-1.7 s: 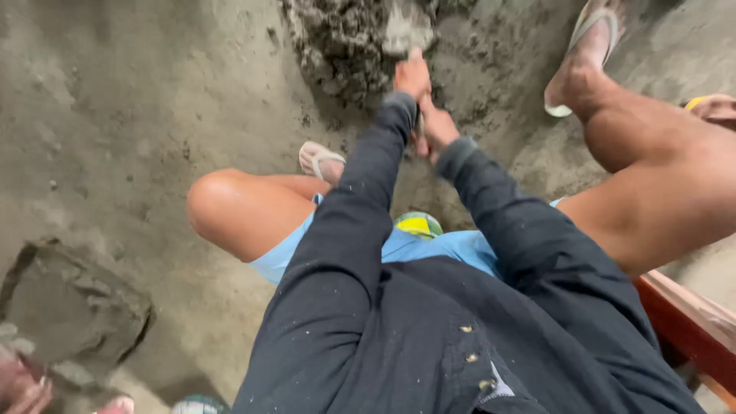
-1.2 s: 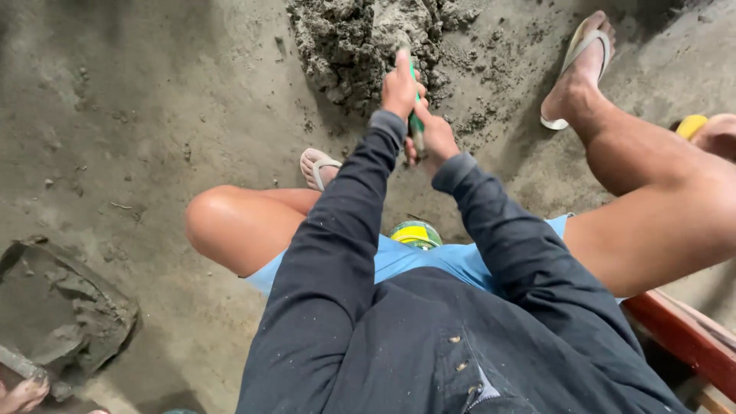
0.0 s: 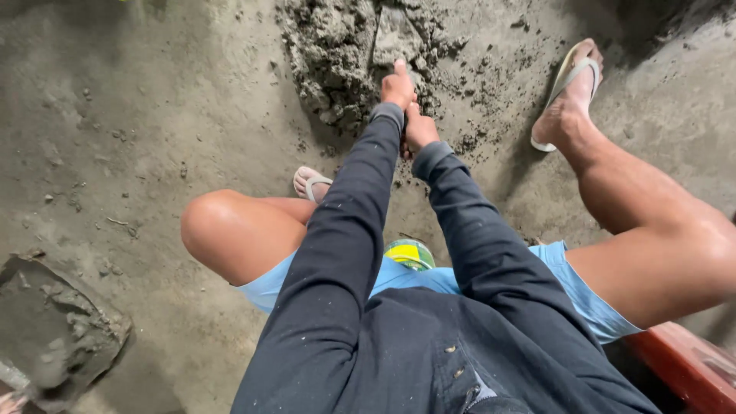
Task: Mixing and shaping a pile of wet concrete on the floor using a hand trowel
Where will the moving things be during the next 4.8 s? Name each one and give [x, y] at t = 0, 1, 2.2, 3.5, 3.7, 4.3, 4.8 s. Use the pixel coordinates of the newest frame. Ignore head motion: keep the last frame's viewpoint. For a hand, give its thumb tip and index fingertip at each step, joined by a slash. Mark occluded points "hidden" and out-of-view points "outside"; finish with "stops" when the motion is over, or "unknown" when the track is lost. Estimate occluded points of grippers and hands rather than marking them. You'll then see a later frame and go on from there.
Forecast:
hand trowel with green handle: [398, 55] [384, 89] [408, 96] [389, 137] [392, 146] [395, 131] [397, 152]
left hand: [399, 57]/[416, 92] [385, 92]/[394, 113] [415, 109]/[432, 142] [395, 144]/[415, 165] [393, 155]/[415, 175] [400, 136]/[426, 160] [409, 157]/[442, 173]
right hand: [412, 99]/[400, 133] [401, 134]/[404, 160] [428, 155]/[414, 187] [394, 166]/[396, 184] [405, 195]/[413, 214] [413, 178]/[420, 191] [438, 192]/[453, 192]

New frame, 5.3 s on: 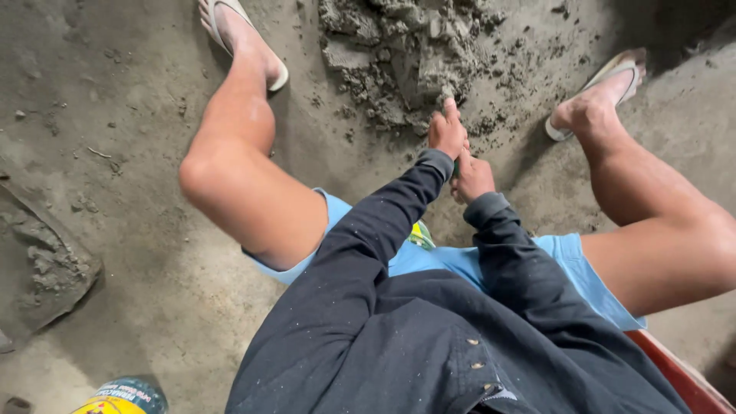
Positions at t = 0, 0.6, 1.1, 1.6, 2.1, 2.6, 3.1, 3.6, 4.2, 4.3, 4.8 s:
hand trowel with green handle: [442, 90] [382, 81] [468, 112] [455, 123] [431, 77] [513, 113] [438, 42] [379, 80] [439, 92] [410, 74] [443, 67]
left hand: [452, 100]/[463, 122] [389, 90]/[389, 110] [473, 136]/[455, 144] [443, 154]/[431, 152] [444, 93]/[445, 102] [503, 146]/[491, 141] [458, 63]/[458, 72] [379, 101]/[394, 116] [441, 105]/[444, 133] [416, 91]/[419, 121] [448, 82]/[441, 98]
right hand: [461, 149]/[449, 174] [399, 131]/[392, 157] [428, 163]/[419, 166] [434, 153]/[434, 160] [436, 135]/[447, 137] [474, 155]/[477, 160] [453, 101]/[460, 103] [385, 163]/[391, 167] [417, 159]/[430, 154] [398, 151]/[417, 140] [422, 142]/[421, 145]

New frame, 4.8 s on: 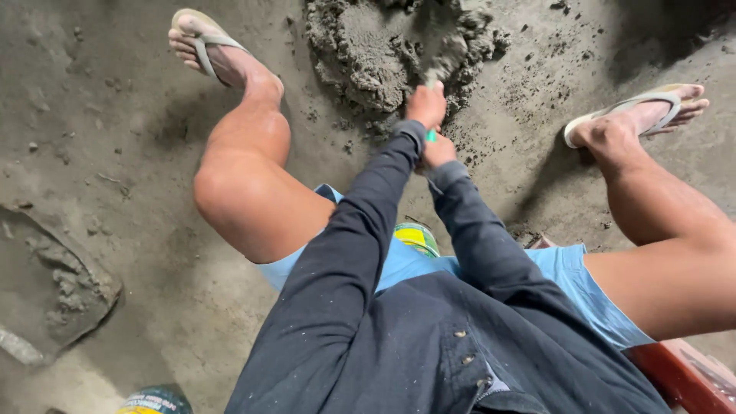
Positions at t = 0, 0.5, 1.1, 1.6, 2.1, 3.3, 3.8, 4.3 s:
hand trowel with green handle: [437, 69] [350, 88] [445, 107] [345, 136] [465, 75] [392, 55] [350, 50] [437, 65]
left hand: [443, 86]/[438, 101] [357, 98]/[380, 122] [448, 114]/[440, 135] [381, 157]/[369, 158] [481, 116]/[460, 98] [421, 105]/[398, 92] [375, 78]/[355, 71] [466, 116]/[432, 94]
right hand: [421, 147]/[421, 149] [368, 156]/[379, 140] [432, 171]/[441, 172] [388, 184]/[392, 184] [453, 157]/[450, 166] [412, 142]/[417, 146] [366, 116]/[373, 124] [429, 136]/[441, 149]

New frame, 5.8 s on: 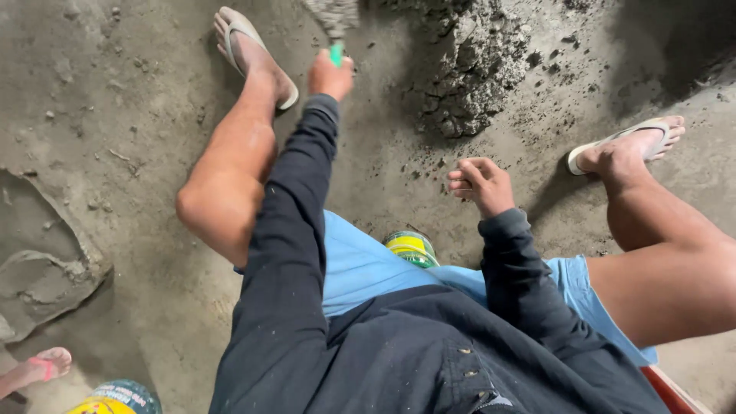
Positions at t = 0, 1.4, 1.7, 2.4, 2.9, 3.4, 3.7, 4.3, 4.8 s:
hand trowel with green handle: [336, 28] [289, 18] [333, 28] [430, 91] [362, 19] outside outside [396, 77] [463, 89]
left hand: [347, 57]/[336, 62] [294, 50]/[277, 48] [335, 59]/[324, 55] [413, 127]/[406, 117] [342, 73]/[326, 43] outside [399, 5]/outside [357, 129]/[358, 100] [426, 154]/[423, 127]
right hand: [463, 162]/[460, 166] [464, 161]/[463, 160] [459, 157]/[459, 157] [434, 145]/[434, 151] [469, 140]/[461, 143] [457, 132]/[451, 140] [455, 131]/[450, 137] [419, 147]/[420, 152] [437, 110]/[424, 120]

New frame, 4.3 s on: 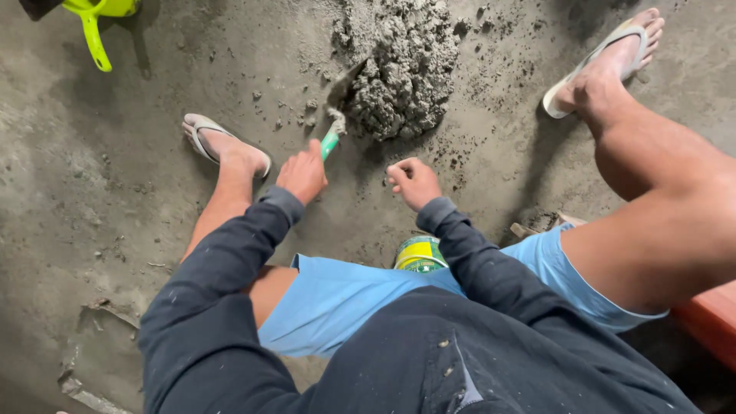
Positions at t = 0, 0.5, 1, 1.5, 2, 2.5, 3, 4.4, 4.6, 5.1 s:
hand trowel with green handle: [338, 113] [397, 103] [331, 116] [428, 74] [355, 139] [408, 129] [396, 127] [386, 110] [396, 121] [461, 77]
left hand: [323, 176]/[313, 148] [389, 178]/[378, 151] [372, 175]/[362, 168] [446, 160]/[429, 145] [403, 213]/[386, 200] [410, 214]/[399, 199] [424, 219]/[405, 192] [472, 163]/[473, 156] [479, 163]/[479, 155] [481, 153]/[475, 148]
right hand: [387, 167]/[393, 168] [382, 132]/[375, 145] [336, 128]/[342, 153] [437, 83]/[431, 103] [370, 154]/[370, 177] [399, 154]/[405, 164] [393, 157]/[403, 161] [396, 142]/[410, 136] [400, 156]/[411, 152] [449, 108]/[456, 115]

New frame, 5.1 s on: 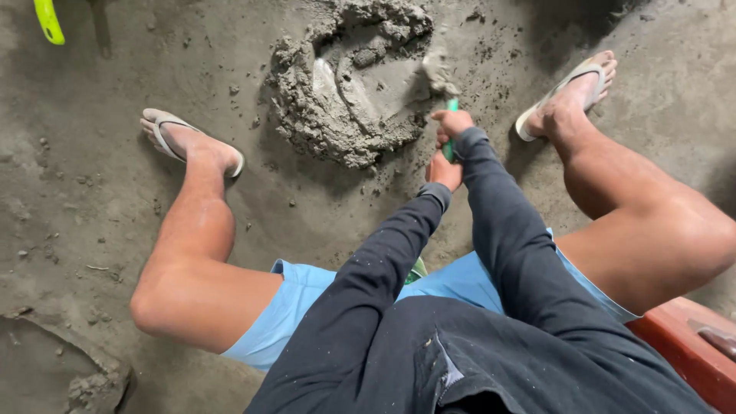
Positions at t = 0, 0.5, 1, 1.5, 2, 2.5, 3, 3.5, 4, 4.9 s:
hand trowel with green handle: [444, 85] [341, 108] [317, 131] [428, 69] [313, 95] [371, 97] [380, 108] [373, 147] [303, 160] [410, 88]
left hand: [459, 160]/[453, 155] [395, 189]/[392, 182] [392, 187]/[389, 181] [441, 141]/[437, 136] [387, 162]/[385, 156] [404, 182]/[402, 175] [400, 182]/[396, 168] [416, 216]/[406, 194] [376, 215]/[361, 187] [403, 168]/[391, 154]
right hand: [431, 114]/[437, 122] [338, 146]/[350, 151] [319, 158]/[330, 161] [410, 87]/[416, 105] [315, 115]/[333, 124] [368, 126]/[377, 134] [379, 117]/[385, 140] [371, 169]/[388, 175] [309, 173]/[330, 175] [425, 93]/[405, 119]

